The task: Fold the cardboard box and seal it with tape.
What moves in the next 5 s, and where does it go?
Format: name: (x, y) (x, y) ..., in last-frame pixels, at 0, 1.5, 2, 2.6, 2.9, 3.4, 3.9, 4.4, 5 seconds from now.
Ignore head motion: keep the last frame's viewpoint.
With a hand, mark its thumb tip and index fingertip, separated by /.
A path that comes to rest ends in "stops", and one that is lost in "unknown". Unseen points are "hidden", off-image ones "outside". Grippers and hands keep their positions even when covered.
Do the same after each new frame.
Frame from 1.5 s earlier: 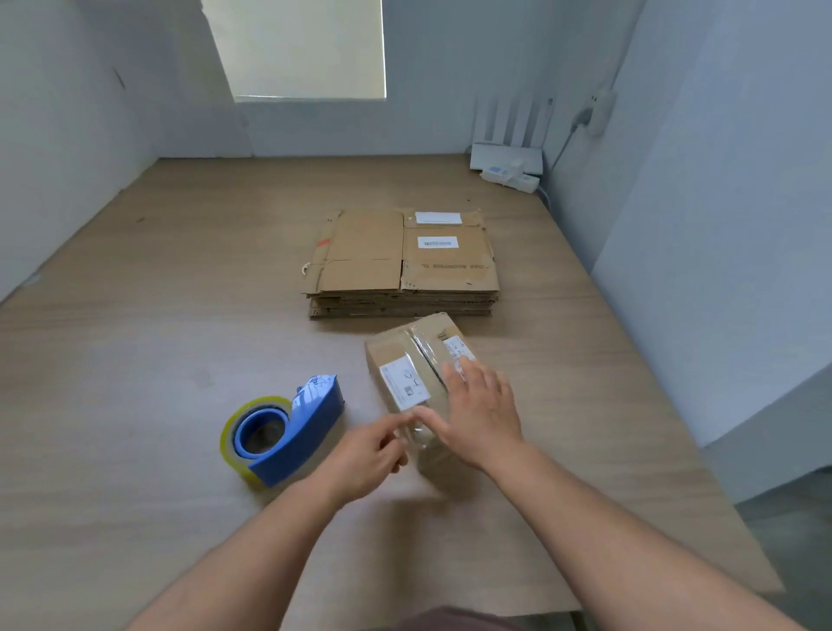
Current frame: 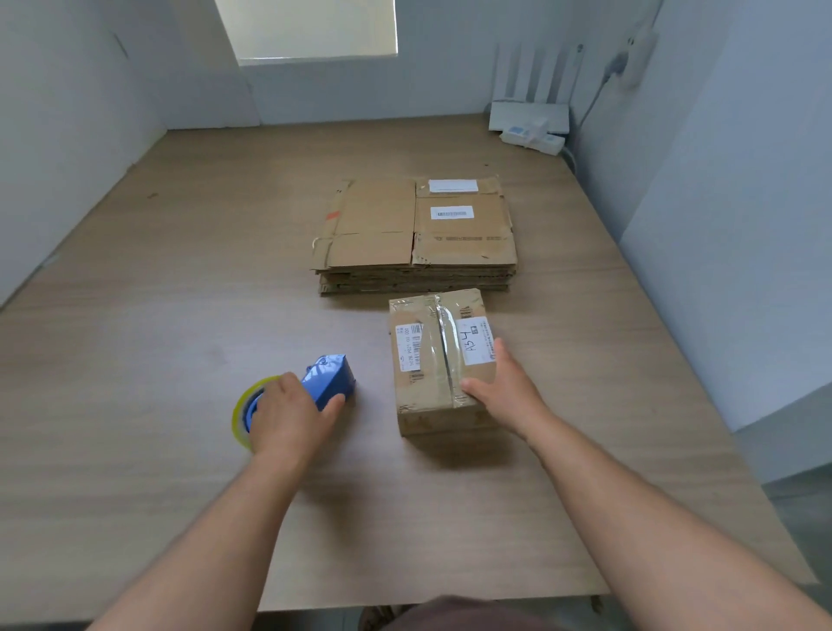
blue tape dispenser with yellowish tape roll: (296, 401) (301, 411) (288, 425) (337, 419) (338, 421) (348, 424) (269, 397) (270, 411) (270, 411)
left hand: (333, 394)/(292, 390) (324, 399)/(302, 410) (347, 399)/(281, 415) (377, 395)/(330, 398) (381, 397)/(332, 400) (377, 395)/(338, 397) (292, 397)/(268, 401) (395, 371)/(375, 350) (391, 370)/(366, 359)
right hand: (459, 380)/(492, 338) (503, 348)/(505, 355) (520, 388)/(522, 403) (514, 396)/(515, 407) (527, 394)/(558, 389) (432, 379)/(496, 345) (441, 370)/(483, 346) (435, 366)/(502, 346) (493, 373)/(490, 366)

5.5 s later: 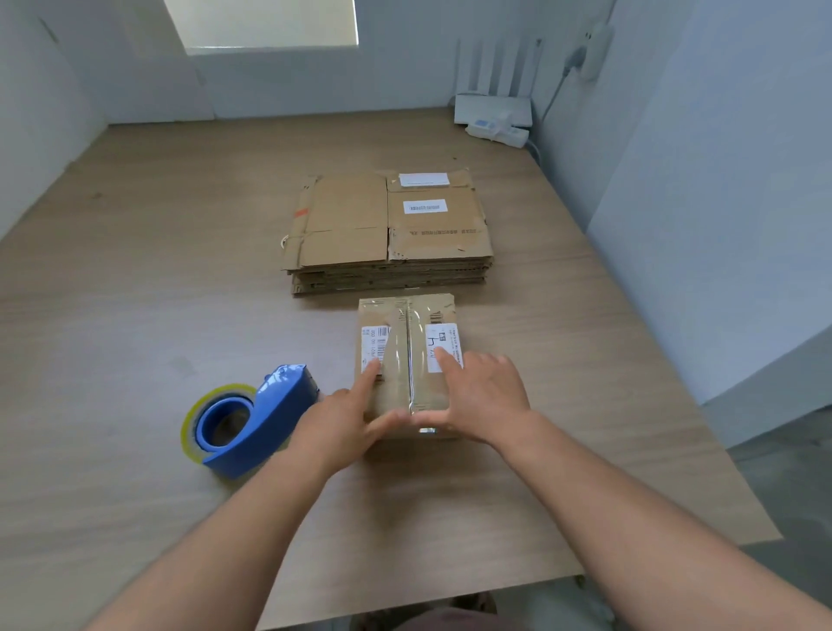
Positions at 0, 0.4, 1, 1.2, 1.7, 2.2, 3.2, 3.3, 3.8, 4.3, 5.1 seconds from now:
left hand: (404, 405)/(374, 350) (375, 415)/(370, 362) (355, 421)/(355, 363) (357, 413)/(358, 361) (360, 402)/(361, 362) (366, 347)/(344, 343) (370, 342)/(359, 364) (396, 360)/(359, 365) (313, 376)/(320, 313) (377, 348)/(358, 374) (383, 381)/(309, 303)
right hand: (404, 415)/(437, 344) (449, 427)/(452, 380) (460, 420)/(452, 388) (465, 390)/(455, 356) (463, 402)/(452, 381) (443, 333)/(441, 352) (450, 323)/(462, 370) (424, 342)/(457, 351) (491, 355)/(477, 336) (461, 347)/(465, 279) (414, 281)/(435, 260)

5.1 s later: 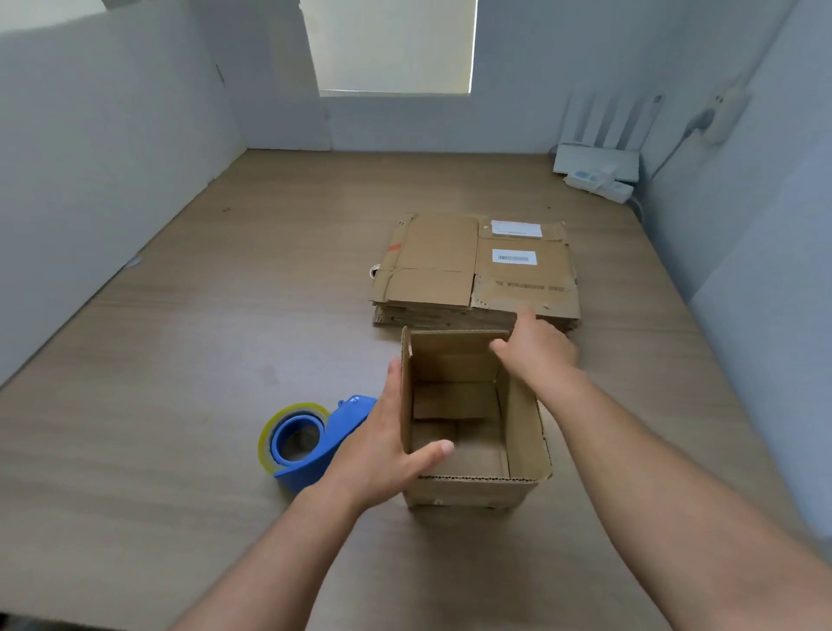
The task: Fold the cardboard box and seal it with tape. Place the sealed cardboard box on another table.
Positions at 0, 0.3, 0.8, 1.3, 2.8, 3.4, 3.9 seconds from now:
small cardboard box with white labels: (468, 419) (464, 425) (478, 517) outside hidden hidden hidden
left hand: (454, 438)/(395, 348) (426, 432)/(408, 404) (412, 519)/(423, 489) outside unknown
right hand: (495, 336)/(519, 318) (512, 438)/(548, 424) (561, 493)/(570, 515) outside unknown

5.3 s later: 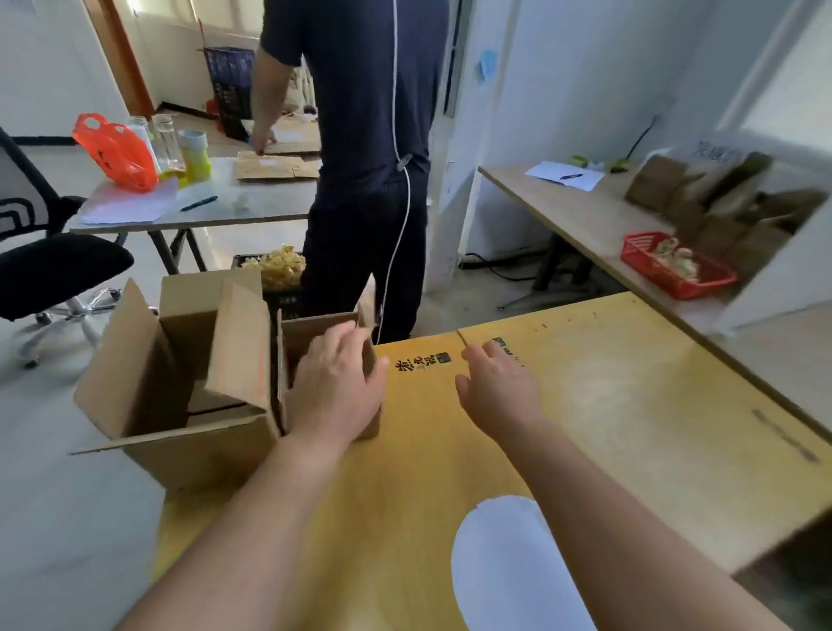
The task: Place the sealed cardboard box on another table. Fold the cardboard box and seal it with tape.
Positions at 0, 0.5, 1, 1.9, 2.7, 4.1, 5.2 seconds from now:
small cardboard box with white labels: (325, 364) (417, 415) hidden hidden hidden hidden hidden
left hand: (384, 352)/(366, 323) (693, 488)/(658, 448) outside outside outside outside outside
right hand: (461, 365)/(465, 353) (792, 525)/(790, 496) outside outside outside outside outside

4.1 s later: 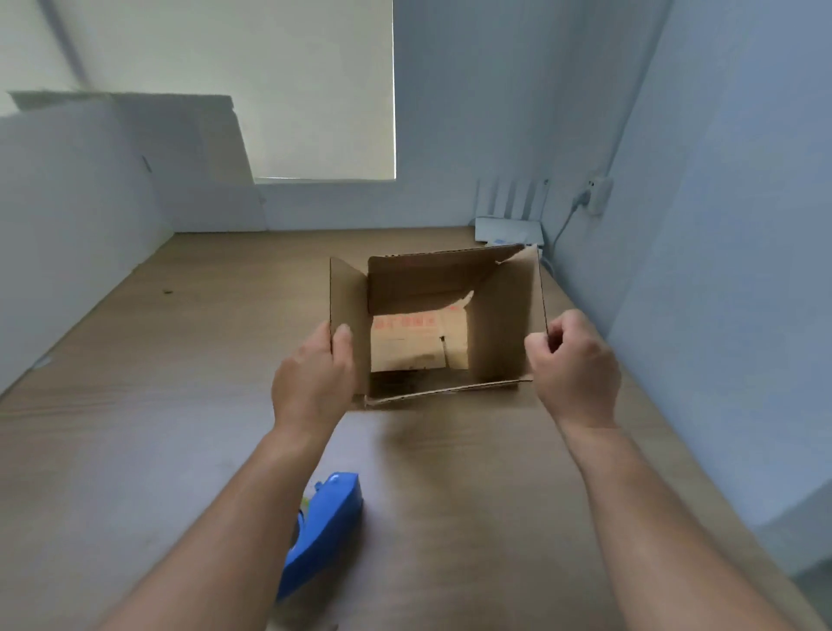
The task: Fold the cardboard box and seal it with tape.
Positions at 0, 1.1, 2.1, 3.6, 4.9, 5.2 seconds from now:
blue tape dispenser with yellowish tape roll: (318, 531) (318, 531) (318, 531) (318, 531) (301, 527) (297, 517)
brown cardboard box with printed flaps: (435, 325) (451, 442) (457, 451) (463, 498) stops
left hand: (337, 322)/(343, 355) (414, 424)/(397, 404) (390, 396)/(418, 420) (409, 481)/(415, 484) (340, 484)/(299, 496) (333, 503)/(302, 514)
right hand: (547, 331)/(553, 339) (498, 344)/(506, 340) (498, 378)/(479, 420) (504, 447)/(487, 478) (492, 483)/(484, 441) (494, 485)/(485, 442)

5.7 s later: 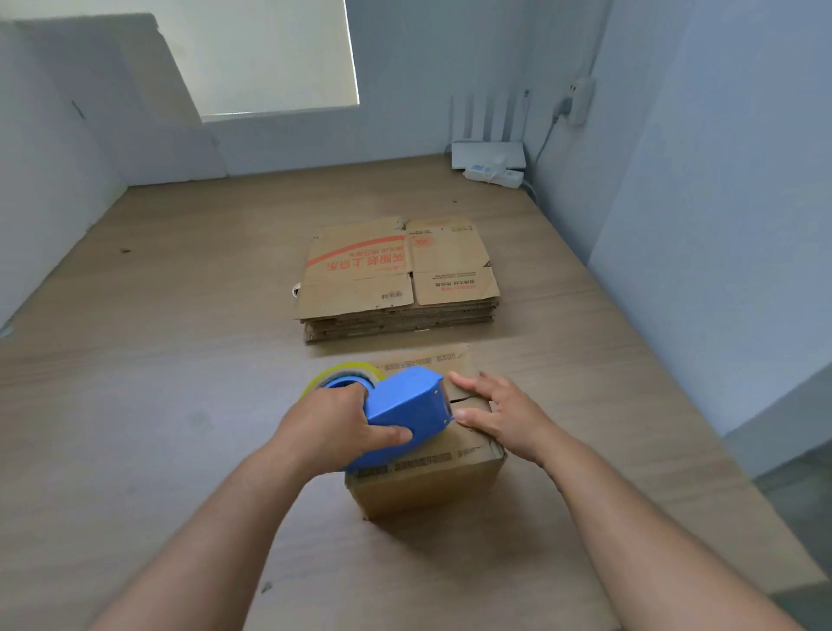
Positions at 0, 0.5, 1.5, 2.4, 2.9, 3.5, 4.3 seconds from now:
blue tape dispenser with yellowish tape roll: (383, 414) (393, 410) (380, 411) (365, 399) (374, 395) (368, 396) (236, 407)
brown cardboard box with printed flaps: (426, 440) (432, 438) (432, 438) (432, 438) (442, 433) (436, 433) (412, 423)
left hand: (408, 425)/(369, 415) (406, 423)/(371, 404) (409, 396)/(369, 408) (409, 389)/(367, 388) (415, 386)/(373, 387) (413, 384)/(372, 380) (284, 398)/(267, 420)
right hand: (453, 413)/(445, 370) (471, 382)/(466, 344) (461, 372)/(459, 378) (509, 394)/(503, 401) (499, 393)/(493, 411) (493, 378)/(494, 407) (484, 382)/(495, 413)

